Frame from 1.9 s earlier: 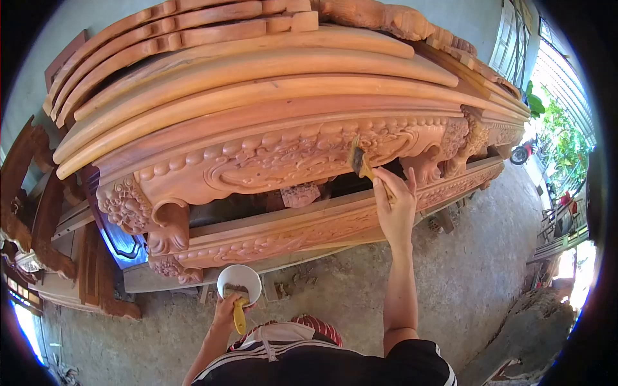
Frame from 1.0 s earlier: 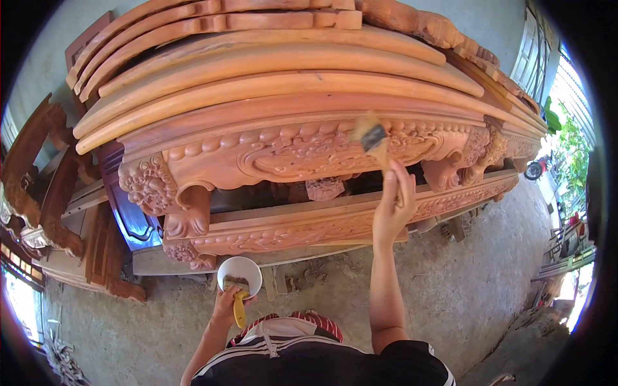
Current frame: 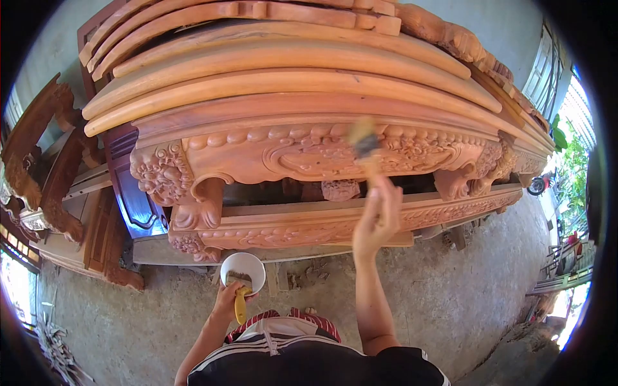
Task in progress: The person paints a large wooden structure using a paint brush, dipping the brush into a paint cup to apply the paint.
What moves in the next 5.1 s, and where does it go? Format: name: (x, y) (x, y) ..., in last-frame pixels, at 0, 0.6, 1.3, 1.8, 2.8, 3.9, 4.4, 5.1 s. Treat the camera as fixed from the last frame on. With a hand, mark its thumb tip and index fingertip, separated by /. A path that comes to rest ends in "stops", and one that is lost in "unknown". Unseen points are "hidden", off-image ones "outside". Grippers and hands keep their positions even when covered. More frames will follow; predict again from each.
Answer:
wooden-handled paint brush: (369, 157) (303, 161) (284, 180) (284, 194) (427, 190) (485, 177) (491, 161) (404, 135)
white plastic paint cup: (242, 273) (237, 273) (231, 277) (243, 276) (277, 262) (285, 257) (279, 260) (269, 266)
yellow-handled paint brush: (240, 295) (236, 295) (230, 299) (240, 298) (271, 284) (278, 280) (274, 283) (266, 286)
left hand: (242, 286)/(241, 273) (236, 285)/(234, 273) (230, 289)/(226, 278) (241, 287)/(240, 277) (273, 271)/(278, 270) (281, 266)/(286, 267) (277, 271)/(282, 270) (266, 275)/(264, 267)
right hand: (377, 191)/(378, 178) (324, 198)/(325, 181) (304, 217)/(300, 203) (303, 225)/(300, 214) (434, 208)/(431, 201) (483, 188)/(485, 184) (480, 180)/(485, 173) (409, 164)/(409, 153)

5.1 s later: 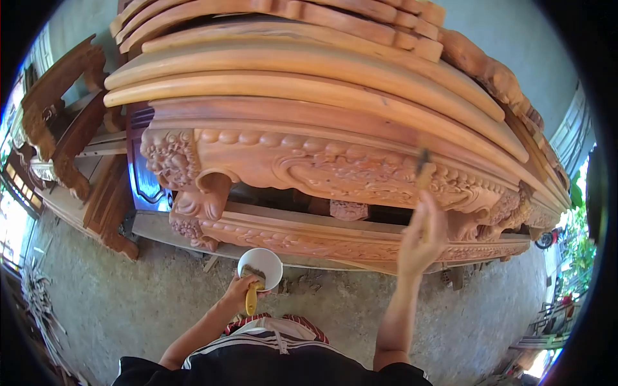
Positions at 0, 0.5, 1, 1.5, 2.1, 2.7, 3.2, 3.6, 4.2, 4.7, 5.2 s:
wooden-handled paint brush: (423, 172) (188, 173) (185, 180) (184, 209) (207, 183) (385, 176) (162, 155) (159, 174) (155, 197) (176, 204) (192, 197)
white plastic paint cup: (260, 269) (219, 271) (193, 271) (200, 270) (201, 274) (208, 273) (203, 269) (182, 280) (187, 272) (183, 277) (190, 271)
yellow-handled paint brush: (252, 289) (217, 291) (193, 292) (197, 290) (201, 295) (206, 294) (202, 291) (186, 299) (189, 292) (187, 297) (193, 292)
left hand: (255, 278)/(255, 269) (215, 280)/(216, 271) (191, 281)/(192, 273) (197, 280)/(199, 272) (199, 283)/(202, 276) (205, 282)/(209, 276) (200, 279)/(200, 271) (183, 289)/(179, 282) (186, 281)/(182, 272) (183, 286)/(180, 279) (189, 280)/(186, 274)
right hand: (421, 204)/(423, 192) (208, 201)/(203, 190) (200, 203)/(197, 193) (196, 223)/(192, 213) (220, 215)/(217, 205) (382, 203)/(390, 188) (176, 195)/(171, 184) (175, 210)/(168, 199) (168, 222)/(163, 213) (189, 225)/(184, 216) (203, 222)/(198, 212)

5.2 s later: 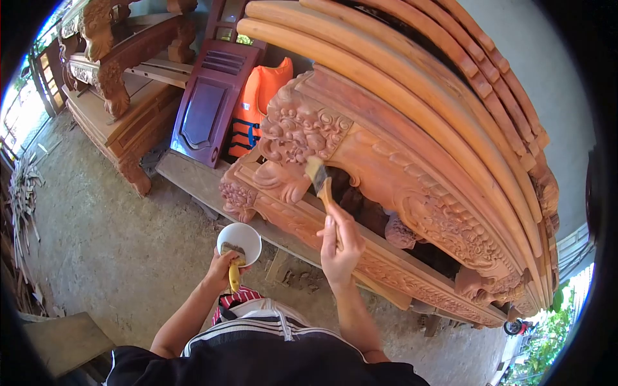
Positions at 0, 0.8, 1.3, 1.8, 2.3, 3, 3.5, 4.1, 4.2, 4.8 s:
wooden-handled paint brush: (323, 187) (294, 163) (291, 110) (440, 168) (445, 176) (526, 284) (529, 272) (496, 164) (500, 178) (251, 7)
white plastic paint cup: (238, 244) (233, 245) (222, 245) (230, 243) (252, 244) (291, 262) (304, 267) (208, 224) (193, 222) (206, 230)
yellow-handled paint brush: (234, 266) (229, 267) (217, 267) (223, 265) (240, 264) (282, 282) (292, 286) (199, 245) (187, 241) (194, 249)
left hand: (236, 254)/(230, 245) (231, 255)/(225, 244) (221, 257)/(217, 246) (226, 254)/(227, 246) (247, 250)/(251, 251) (286, 270)/(288, 268) (300, 276)/(300, 270) (203, 233)/(207, 229) (189, 230)/(194, 225) (199, 238)/(204, 231)
right hand: (326, 216)/(325, 206) (313, 207)/(307, 191) (296, 157)/(286, 134) (445, 198)/(448, 184) (434, 217)/(441, 205) (525, 285)/(526, 285) (524, 284)/(527, 280) (481, 199)/(489, 189) (495, 192)/(503, 182) (259, 18)/(261, 12)

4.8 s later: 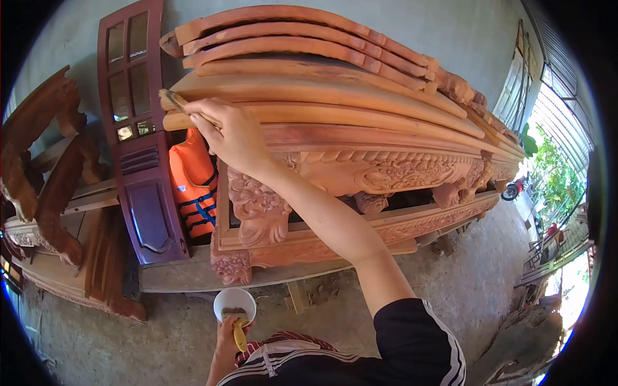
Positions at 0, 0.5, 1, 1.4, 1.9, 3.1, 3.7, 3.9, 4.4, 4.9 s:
wooden-handled paint brush: (185, 106) (425, 80) (326, 42) (202, 48) (280, 28) (382, 80) (266, 292) (256, 297) (259, 256) (260, 241)
white plastic paint cup: (235, 307) (214, 319) (246, 296) (228, 312) (214, 318) (245, 306) (262, 296) (252, 299) (216, 297) (208, 293)
yellow-handled paint brush: (238, 328) (221, 339) (248, 317) (235, 332) (224, 338) (251, 327) (262, 326) (250, 328) (216, 320) (208, 316)
left hand: (235, 317)/(233, 310) (217, 329)/(213, 322) (245, 307)/(242, 298) (234, 325)/(235, 317) (226, 332)/(223, 324) (248, 316)/(244, 310) (262, 307)/(255, 296) (250, 309)/(249, 301) (215, 306)/(211, 296) (208, 303)/(204, 294)
right hand: (200, 115)/(195, 107) (421, 84)/(423, 75) (318, 54)/(317, 49) (209, 49)/(207, 47) (299, 34)/(299, 31) (395, 96)/(394, 87) (280, 300)/(273, 294) (273, 297)/(267, 292) (273, 272)/(263, 262) (269, 262)/(262, 255)

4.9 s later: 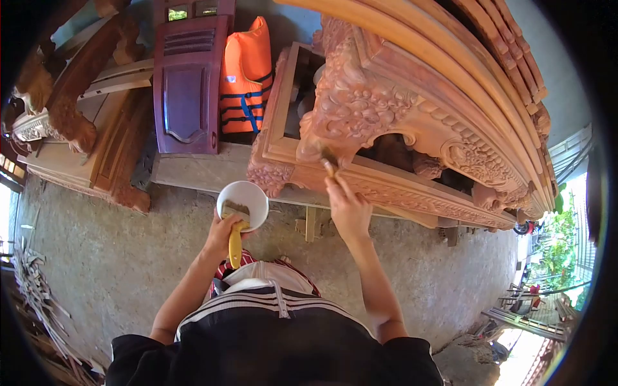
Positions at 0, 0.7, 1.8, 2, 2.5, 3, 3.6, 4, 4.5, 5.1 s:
wooden-handled paint brush: (331, 167) (314, 173) (270, 205) (352, 118) (364, 137) (253, 224) (210, 233) (195, 230) (214, 214) (206, 187)
white plastic paint cup: (242, 206) (243, 206) (253, 207) (243, 200) (241, 177) (230, 182) (194, 190) (183, 187) (208, 166) (212, 132)
yellow-handled paint brush: (236, 233) (237, 233) (243, 236) (233, 230) (223, 216) (226, 222) (188, 227) (177, 222) (197, 204) (188, 168)
left hand: (241, 219)/(236, 206) (239, 216)/(236, 205) (248, 217)/(241, 200) (237, 212)/(245, 210) (230, 192)/(244, 194) (229, 199)/(238, 196) (194, 204)/(203, 210) (181, 200)/(189, 204) (205, 180)/(217, 186) (204, 148)/(219, 153)
right hand: (333, 193)/(329, 183) (329, 191)/(326, 182) (287, 215)/(283, 206) (353, 169)/(354, 154) (367, 176)/(370, 165) (263, 239)/(260, 230) outside (123, 320)/(152, 338) (256, 183)/(276, 196) (206, 189)/(210, 175)

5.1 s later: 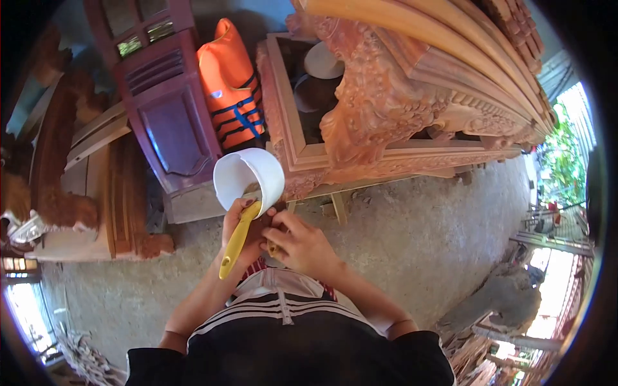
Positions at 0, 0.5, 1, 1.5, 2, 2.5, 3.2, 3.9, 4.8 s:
wooden-handled paint brush: (271, 243) (360, 155) (361, 145) (394, 120) (379, 144) (397, 93) (372, 40) (360, 77) (300, 106)
white plastic paint cup: (249, 180) (216, 174) (208, 170) (217, 168) (219, 168) (228, 164) (211, 166) (218, 162) (202, 173)
yellow-handled paint brush: (240, 230) (204, 211) (194, 202) (202, 197) (203, 194) (210, 190) (199, 193) (205, 189) (194, 201)
left hand: (248, 201)/(268, 202) (212, 190)/(214, 193) (203, 182)/(207, 187) (211, 180)/(217, 185) (213, 178)/(216, 184) (219, 173)/(227, 178) (207, 177)/(212, 182) (212, 173)/(218, 176) (198, 184)/(204, 187)
right hand: (272, 245)/(271, 230) (352, 172)/(362, 159) (365, 179)/(365, 167) (395, 173)/(404, 163) (396, 175)/(404, 167) (379, 137)/(383, 124) (369, 84)/(362, 74) (368, 106)/(372, 93) (300, 123)/(301, 118)

